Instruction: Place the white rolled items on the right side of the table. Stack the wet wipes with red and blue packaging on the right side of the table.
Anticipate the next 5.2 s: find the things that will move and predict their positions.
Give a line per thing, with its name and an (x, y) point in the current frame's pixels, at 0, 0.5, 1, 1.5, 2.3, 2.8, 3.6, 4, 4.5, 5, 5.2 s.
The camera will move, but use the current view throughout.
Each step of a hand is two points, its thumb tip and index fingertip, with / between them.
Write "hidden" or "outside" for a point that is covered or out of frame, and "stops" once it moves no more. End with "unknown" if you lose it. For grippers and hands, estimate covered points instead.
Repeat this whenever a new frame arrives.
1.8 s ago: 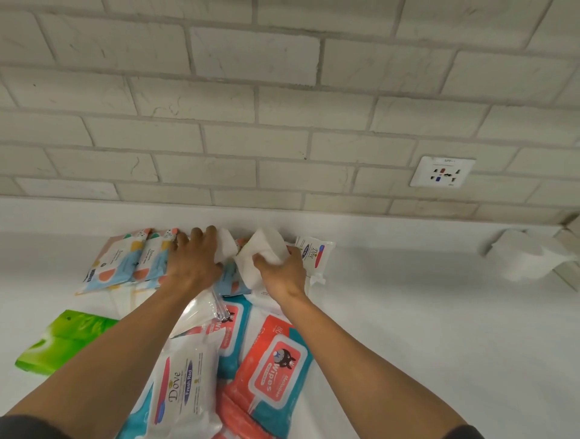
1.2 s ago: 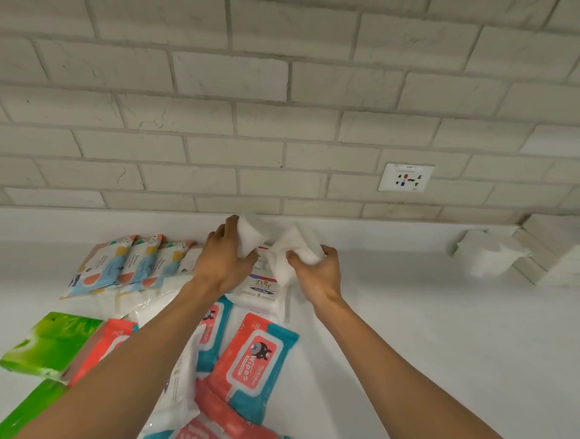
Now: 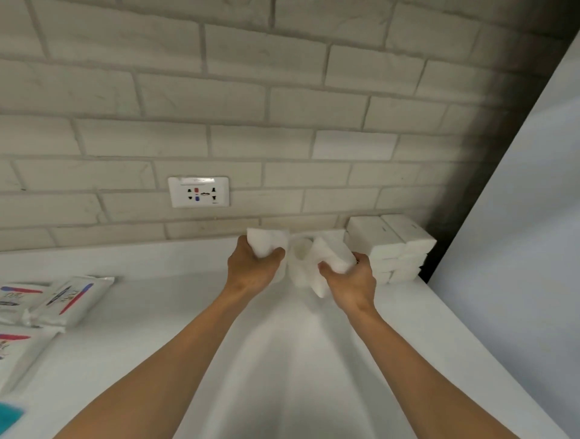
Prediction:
white paper roll: (267, 246) (299, 227) (307, 225) (309, 228) (313, 228) stops
white paper roll: (330, 261) (342, 223) (337, 222) (340, 225) (338, 227) stops
red and blue wet wipes pack: (7, 416) (7, 416) (7, 416) (7, 416) (7, 416) (7, 416) (7, 416) (7, 416) (7, 416) outside outside
left hand: (279, 247)/(259, 237) (316, 236)/(289, 229) (326, 236)/(299, 228) (325, 241)/(296, 227) (322, 239)/(308, 229) (313, 247)/(293, 238) (225, 300)/(220, 276) (68, 379)/(77, 346) outside outside outside
right hand: (322, 261)/(346, 251) (337, 229)/(357, 219) (329, 229)/(350, 219) (344, 241)/(354, 239) (334, 253)/(343, 242) (334, 261)/(347, 245) (261, 306)/(262, 292) (108, 368)/(115, 351) outside outside outside

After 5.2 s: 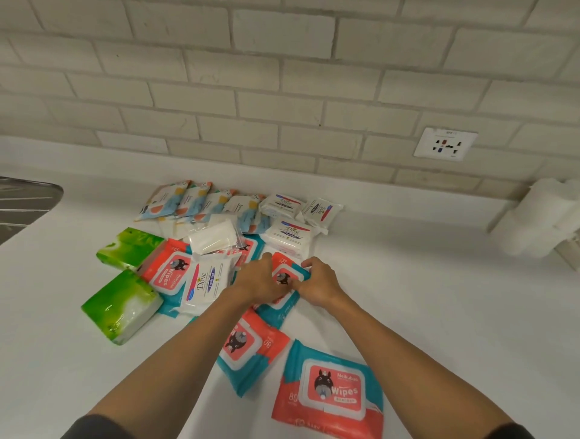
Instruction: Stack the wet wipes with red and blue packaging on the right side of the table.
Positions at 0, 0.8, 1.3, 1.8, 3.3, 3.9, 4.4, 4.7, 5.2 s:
red and blue wet wipes pack: (280, 288) (287, 287) (306, 273) (318, 292) (369, 270) (425, 251) (424, 253) (426, 248) (426, 246)
red and blue wet wipes pack: (330, 392) (330, 392) (330, 392) (330, 390) (444, 300) (470, 259) (456, 246) (455, 243) (459, 237)
left hand: (292, 283)/(272, 255) (299, 277)/(284, 245) (315, 266)/(299, 231) (330, 284)/(313, 252) (380, 254)/(358, 243) (430, 236)/(406, 233) (426, 238)/(405, 238) (427, 233)/(409, 233) (426, 230)/(409, 231)
right hand: (288, 277)/(301, 262) (305, 279)/(323, 266) (317, 350)/(325, 326) (324, 404)/(331, 357) (456, 302)/(459, 280) (482, 254)/(473, 236) (466, 235)/(452, 226) (460, 230)/(445, 223) (458, 248)/(449, 232)

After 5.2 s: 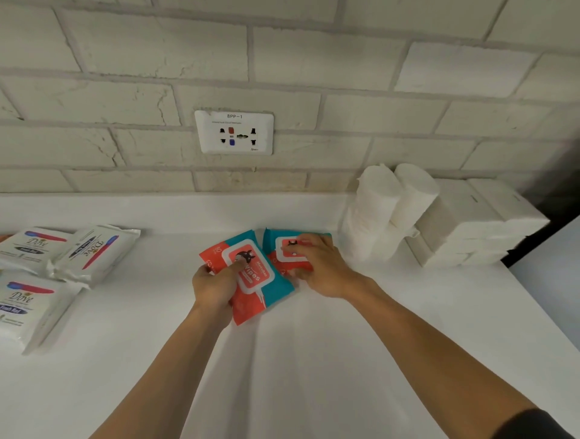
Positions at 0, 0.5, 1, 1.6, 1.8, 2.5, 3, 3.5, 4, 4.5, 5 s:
red and blue wet wipes pack: (248, 274) (262, 271) (271, 245) (294, 238) (299, 239) (308, 238) stops
red and blue wet wipes pack: (295, 251) (303, 245) (303, 262) stops
left hand: (243, 255)/(231, 254) (258, 251)/(247, 250) (274, 237)/(264, 233) (269, 241)/(257, 229) (278, 244)/(265, 230) (287, 241)/(266, 229) (239, 245)/(227, 230) (83, 299)/(78, 277) outside outside outside
right hand: (291, 268)/(284, 246) (302, 261)/(293, 240) (289, 252)/(299, 247) (316, 243)/(319, 239) (321, 248)/(326, 245) (333, 250)/(344, 251) (282, 261)/(288, 256) (124, 329)/(125, 324) outside outside outside

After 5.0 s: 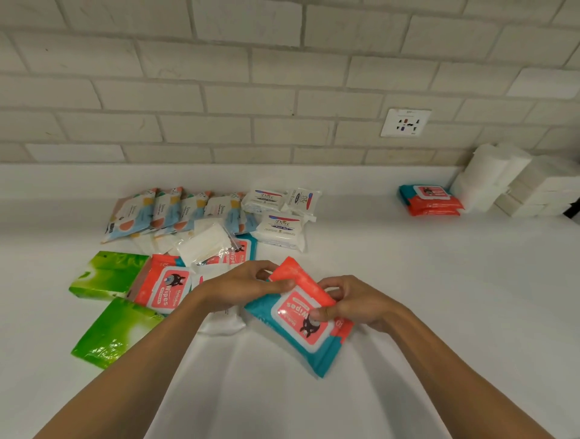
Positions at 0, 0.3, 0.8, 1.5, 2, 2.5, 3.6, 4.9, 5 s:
red and blue wet wipes pack: (302, 315) (279, 289) (210, 275) (195, 285) (202, 279) (232, 274) (314, 227) (407, 196) (406, 198)
red and blue wet wipes pack: (237, 252) (237, 252) (243, 250) (235, 258) (246, 266) (275, 266) (377, 248) (436, 189) (435, 189)
left hand: (295, 282)/(288, 272) (281, 280)/(268, 260) (210, 269)/(202, 257) (197, 277)/(185, 262) (202, 271)/(189, 261) (230, 265)/(218, 257) (315, 224)/(306, 218) (404, 193)/(393, 190) (404, 194)/(393, 191)
right hand: (306, 314)/(306, 298) (280, 283)/(283, 269) (244, 258)/(249, 262) (232, 249)/(254, 247) (254, 257)/(266, 257) (284, 255)/(288, 255) (382, 236)/(381, 235) (435, 182)/(419, 174) (433, 182)/(418, 175)

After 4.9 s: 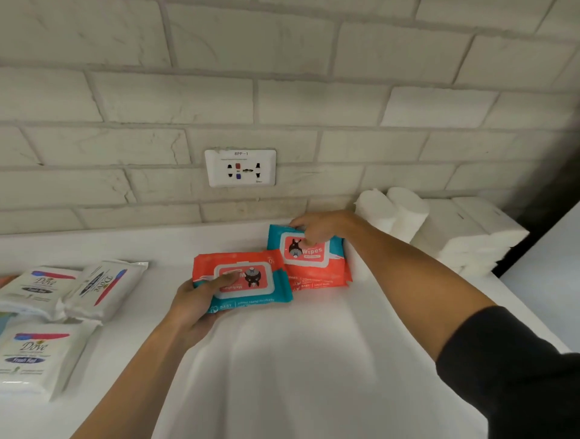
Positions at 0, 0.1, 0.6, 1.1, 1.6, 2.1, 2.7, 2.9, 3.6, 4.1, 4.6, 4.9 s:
red and blue wet wipes pack: (242, 280) (245, 280) (257, 276) (287, 256) (309, 252) (312, 251) (306, 257) stops
red and blue wet wipes pack: (308, 253) (309, 252) (314, 272) stops
left hand: (236, 275)/(232, 265) (240, 276)/(235, 266) (252, 273)/(247, 266) (282, 251)/(274, 247) (305, 242)/(275, 237) (298, 243)/(274, 244) (237, 273)/(228, 264) (165, 309)/(161, 296) outside outside outside outside
right hand: (302, 246)/(289, 231) (301, 246)/(289, 233) (312, 241)/(304, 230) (319, 269)/(321, 249) (337, 275)/(329, 253) (337, 270)/(340, 242) (281, 295)/(280, 284) (208, 329)/(203, 321) outside outside outside outside

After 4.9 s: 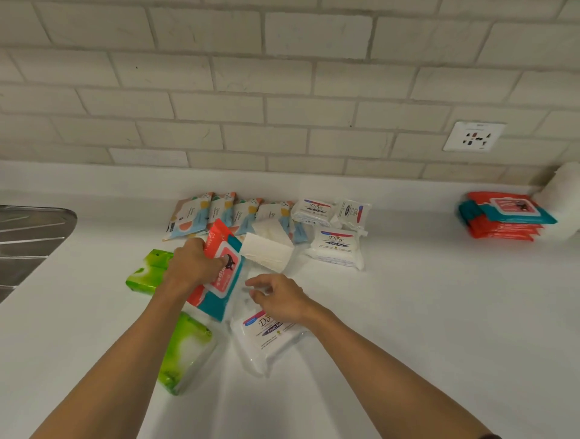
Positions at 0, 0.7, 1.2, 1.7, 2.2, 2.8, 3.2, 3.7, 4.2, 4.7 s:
red and blue wet wipes pack: (219, 271) (301, 212) (342, 250) (337, 257) (347, 250) (428, 226) (498, 214) (542, 189) (535, 190) (551, 190)
white tissues in clear wrapper: (266, 251) (266, 251) (355, 257) (362, 267) (356, 285) (372, 305) (372, 305) hidden hidden hidden
left hand: (229, 256)/(210, 249) (304, 200)/(284, 187) (341, 237)/(316, 228) (335, 243)/(308, 229) (344, 235)/(316, 224) (414, 215)/(396, 212) (457, 207)/(442, 205) (505, 196)/(483, 192) (507, 196)/(485, 197) (516, 194)/(487, 196)
right hand: (248, 291)/(243, 282) (332, 252)/(325, 247) (347, 263)/(364, 236) (359, 271)/(369, 248) (353, 297)/(363, 264) (424, 239)/(418, 236) (488, 225)/(484, 222) (530, 189)/(536, 187) (516, 194)/(514, 184) (517, 201)/(509, 192)

